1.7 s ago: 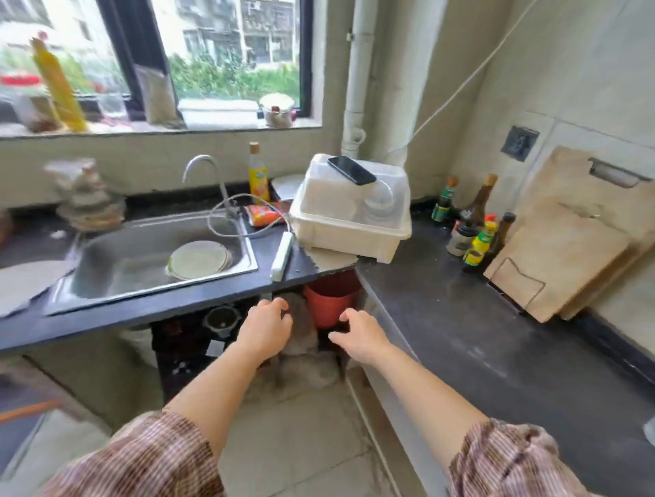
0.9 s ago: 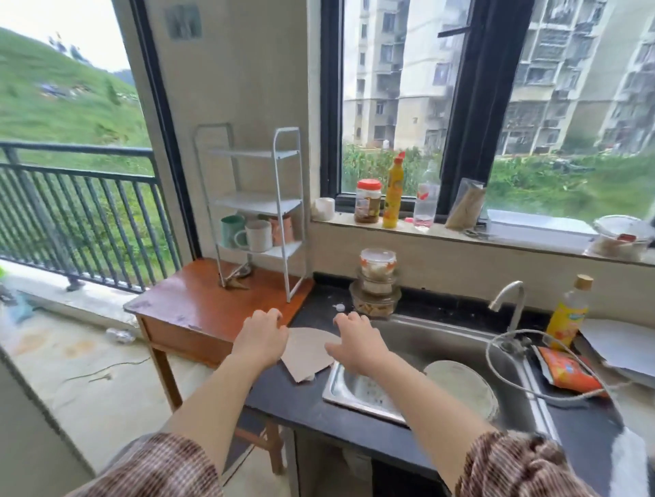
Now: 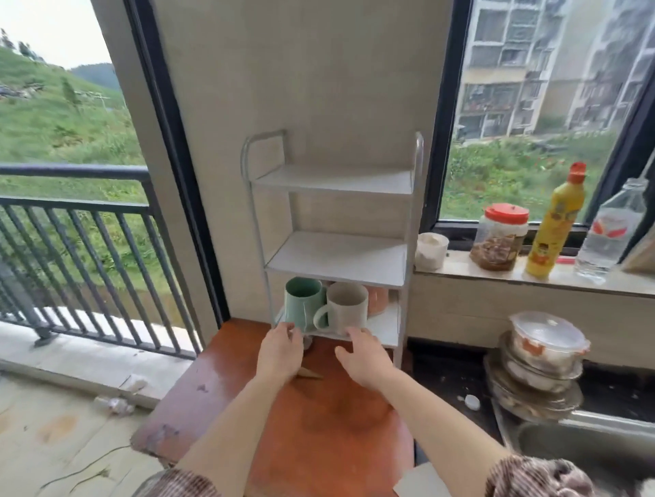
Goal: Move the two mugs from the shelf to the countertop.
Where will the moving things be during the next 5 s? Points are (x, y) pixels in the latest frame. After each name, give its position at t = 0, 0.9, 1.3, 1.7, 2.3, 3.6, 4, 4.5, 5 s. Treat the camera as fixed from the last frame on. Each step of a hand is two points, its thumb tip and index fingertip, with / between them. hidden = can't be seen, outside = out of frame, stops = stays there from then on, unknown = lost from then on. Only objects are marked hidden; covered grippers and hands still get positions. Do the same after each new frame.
mint green mug: (304, 302) (302, 300) (302, 303) (319, 330) outside hidden hidden hidden hidden
cream mug with small print: (347, 307) (349, 307) (352, 311) (373, 344) outside hidden hidden hidden hidden
left hand: (295, 328)/(295, 328) (307, 303)/(305, 316) (299, 305)/(304, 313) (313, 338)/(317, 339) outside unknown
right hand: (338, 346)/(345, 327) (332, 309)/(329, 316) (347, 317)/(347, 323) (380, 350)/(372, 359) outside unknown

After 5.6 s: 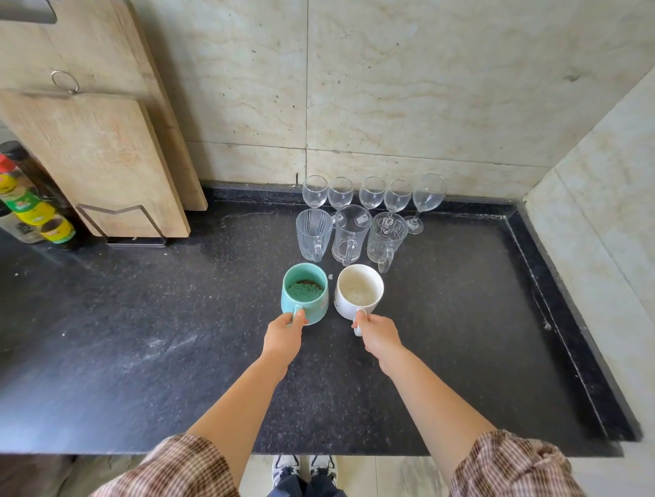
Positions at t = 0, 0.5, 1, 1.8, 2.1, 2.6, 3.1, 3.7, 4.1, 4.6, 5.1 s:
left hand: (300, 309)/(306, 319) (247, 314)/(254, 320) outside unknown
right hand: (359, 310)/(351, 328) (311, 302)/(319, 294) (75, 433)/(82, 401) unknown

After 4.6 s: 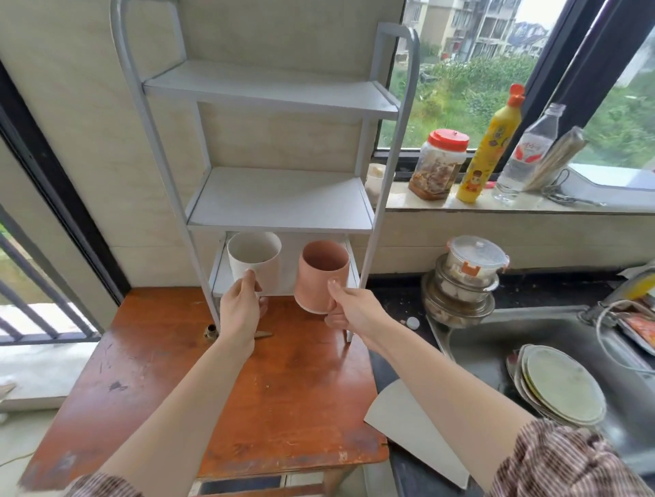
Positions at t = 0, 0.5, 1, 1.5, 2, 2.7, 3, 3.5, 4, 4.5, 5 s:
white mug with dark lettering: (255, 261) (344, 329) outside outside outside hidden hidden hidden hidden hidden hidden
salmon pink mug: (321, 275) (421, 356) outside outside hidden hidden hidden hidden hidden hidden hidden
left hand: (247, 271)/(262, 286) (336, 349)/(350, 375) (648, 496)/outside outside outside unknown
right hand: (330, 279)/(327, 303) (448, 369)/(455, 407) outside outside unknown

